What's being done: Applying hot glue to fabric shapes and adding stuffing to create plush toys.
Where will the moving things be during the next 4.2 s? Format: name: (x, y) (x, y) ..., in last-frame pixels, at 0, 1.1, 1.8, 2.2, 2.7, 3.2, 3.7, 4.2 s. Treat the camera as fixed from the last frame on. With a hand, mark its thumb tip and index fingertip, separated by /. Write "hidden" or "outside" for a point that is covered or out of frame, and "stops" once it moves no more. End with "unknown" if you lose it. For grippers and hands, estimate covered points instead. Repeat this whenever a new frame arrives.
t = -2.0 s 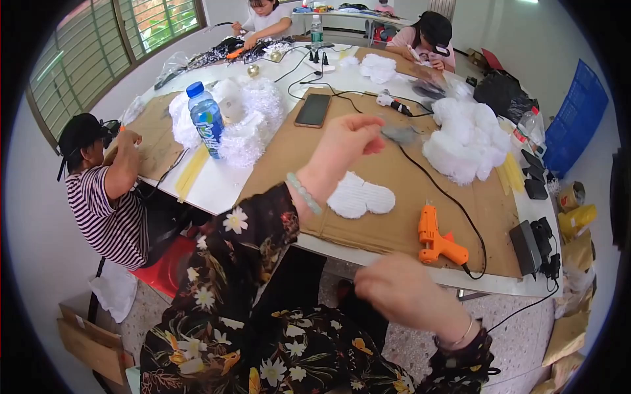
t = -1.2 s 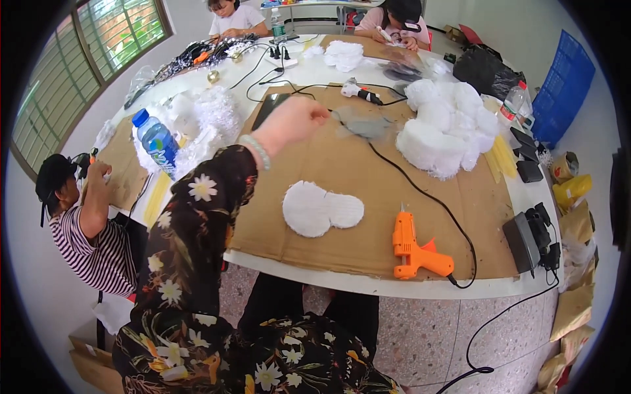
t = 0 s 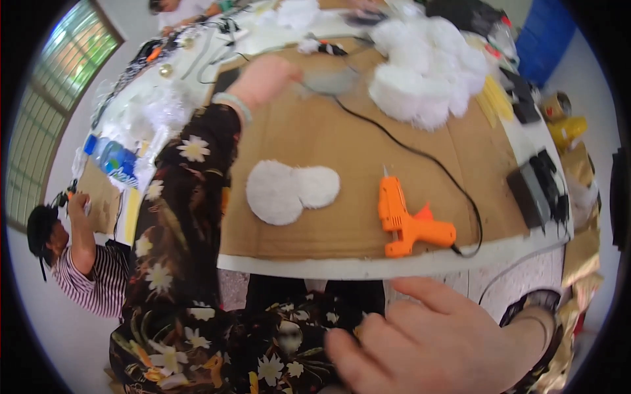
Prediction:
white plush fabric cutout: (290, 190) (290, 190) (290, 190) (314, 143) (313, 146) (310, 146) (305, 152) (301, 153)
sheer gray mesh piece: (317, 83) (316, 122) (317, 139) (321, 144) (319, 146) (316, 148) (309, 153) (304, 154)
left hand: (284, 76)/(289, 75) (278, 134)/(292, 117) (283, 161)/(297, 143) (296, 170)/(308, 151) (301, 174)/(311, 155) (302, 176)/(307, 163) (287, 186)/(294, 170) (286, 191)/(293, 172)
right hand: (364, 375)/(341, 340) (538, 246)/(536, 224) (471, 333)/(469, 333) (393, 256)/(383, 242) (394, 149)/(380, 130) (363, 170)/(344, 160) stops

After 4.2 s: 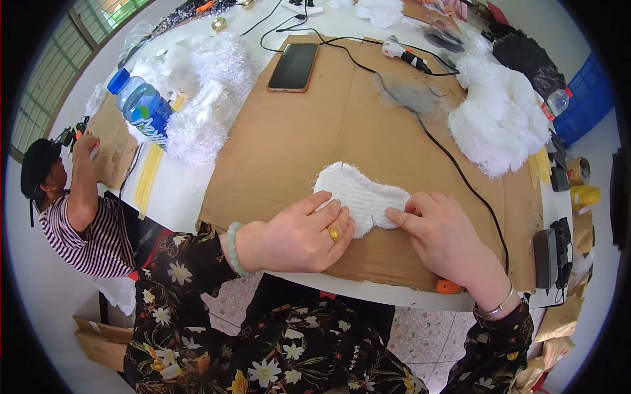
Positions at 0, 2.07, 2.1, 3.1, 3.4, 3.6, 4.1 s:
white plush fabric cutout: (358, 199) (353, 194) (352, 194) (343, 192) stops
orange hot glue gun: (448, 286) (448, 203) (442, 201) (389, 185) (389, 185) (394, 186) (397, 189)
right hand: (419, 231)/(396, 215) (477, 236)/(441, 208) (471, 233)/(436, 208) (399, 217)/(391, 201) (397, 217)/(389, 199) (401, 221)/(393, 201) (408, 224)/(401, 210)

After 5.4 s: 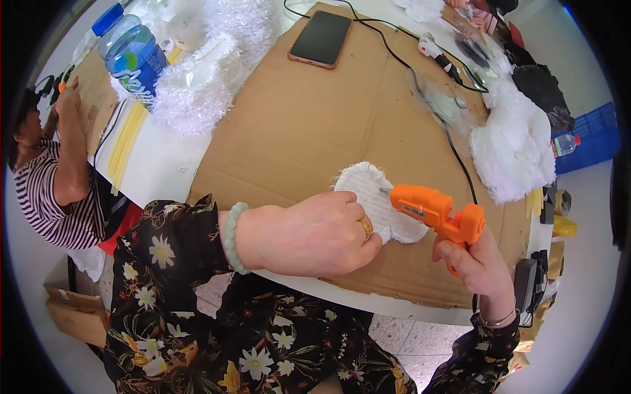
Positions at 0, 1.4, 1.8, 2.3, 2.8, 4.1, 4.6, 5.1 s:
orange hot glue gun: (439, 214) (448, 225) (456, 231) (453, 230) (445, 224) (466, 238) stops
right hand: (441, 247)/(437, 226) (449, 259)/(446, 235) (457, 264)/(455, 238) (455, 264)/(452, 243) (449, 259)/(444, 243) (467, 267)/(464, 239) (466, 270)/(460, 241) (463, 265)/(459, 247)

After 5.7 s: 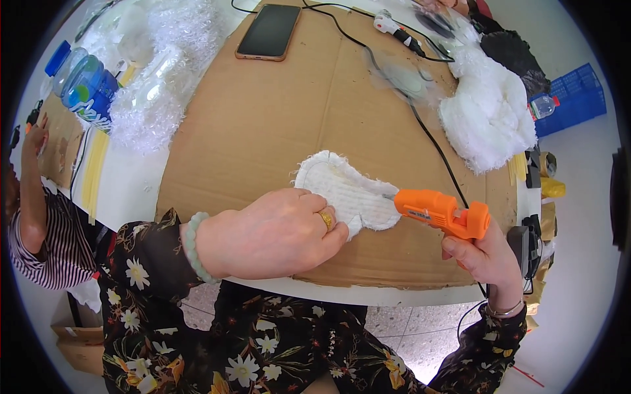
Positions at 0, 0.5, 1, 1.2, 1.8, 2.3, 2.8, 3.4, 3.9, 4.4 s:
white plush fabric cutout: (346, 192) (345, 192) (344, 192) (345, 192) (344, 192) (343, 191) (336, 191) (331, 193) (332, 203) (338, 210)
orange hot glue gun: (444, 214) (434, 209) (444, 209) (445, 212) (422, 200) (428, 178) (419, 188) (420, 187) (417, 186) (413, 188)
left hand: (310, 245)/(329, 229) (310, 247)/(329, 229) (311, 246)/(329, 228) (310, 247)/(330, 229) (311, 245)/(330, 227) (313, 243)/(327, 223) (309, 233)/(331, 219) (351, 153)/(339, 147) (344, 181)/(331, 173) (342, 200)/(354, 171)
right hand: (445, 244)/(438, 220) (435, 240)/(428, 214) (449, 241)/(439, 218) (449, 244)/(439, 221) (426, 233)/(417, 210) (435, 186)/(406, 162) (421, 198)/(396, 171) (424, 192)/(401, 170) (421, 192)/(396, 173) (417, 191)/(393, 172)

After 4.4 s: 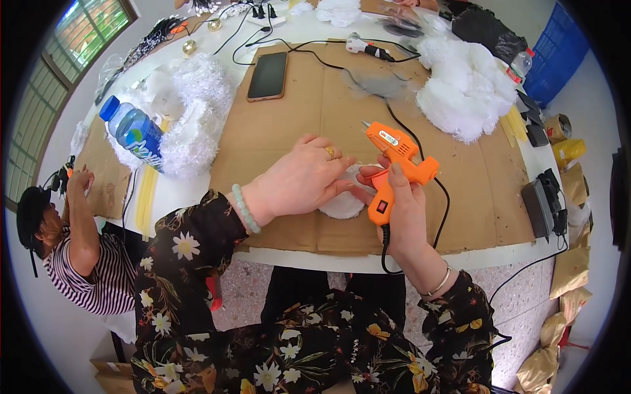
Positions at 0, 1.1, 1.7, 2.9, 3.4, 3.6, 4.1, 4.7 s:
white plush fabric cutout: (344, 197) (341, 192) (354, 192) (368, 186) (352, 175) (348, 178) (361, 189) (341, 194)
orange hot glue gun: (397, 164) (401, 161) (427, 164) (430, 164) (447, 154) (432, 144) (423, 144) (454, 139)
left hand: (345, 188)/(350, 164) (330, 200)/(330, 169) (365, 175)/(367, 150) (380, 207)/(377, 177) (374, 224)/(375, 194) (372, 230)/(376, 198) (360, 190)/(360, 162) (410, 280)/(421, 270)
right hand: (397, 163)/(380, 157) (403, 161)/(386, 156) (431, 162)/(412, 158) (434, 161)/(415, 159) (449, 151)/(429, 146) (433, 140)/(416, 137) (423, 140)/(407, 138) (464, 143)/(441, 132)

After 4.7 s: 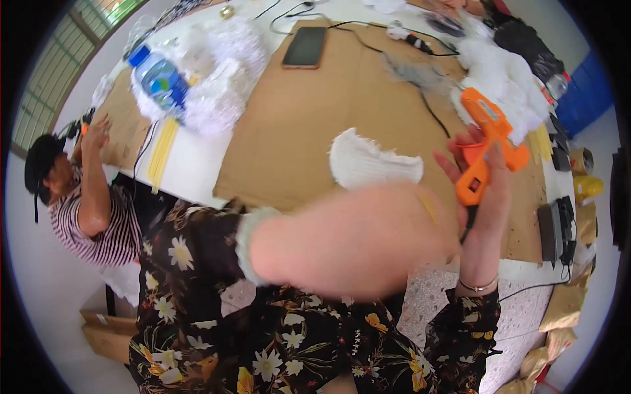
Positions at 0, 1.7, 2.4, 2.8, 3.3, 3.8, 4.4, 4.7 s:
white plush fabric cutout: (371, 165) (357, 160) stops
orange hot glue gun: (488, 138) (408, 149) (411, 147) (406, 148) (401, 150) (400, 156) (402, 144) (399, 143)
left hand: (428, 271)/(439, 262) (362, 232)/(374, 195) (363, 230)/(374, 194) (364, 230)/(373, 195) (363, 231)/(372, 196) (363, 232)/(371, 198) (363, 232)/(368, 197) (362, 229)/(366, 199)
right hand: (498, 144)/(476, 129) (406, 165)/(399, 156) (409, 161)/(403, 155) (404, 163)/(399, 160) (399, 168)/(394, 163) (400, 174)/(394, 167) (400, 161)/(397, 156) (399, 159)/(396, 154)

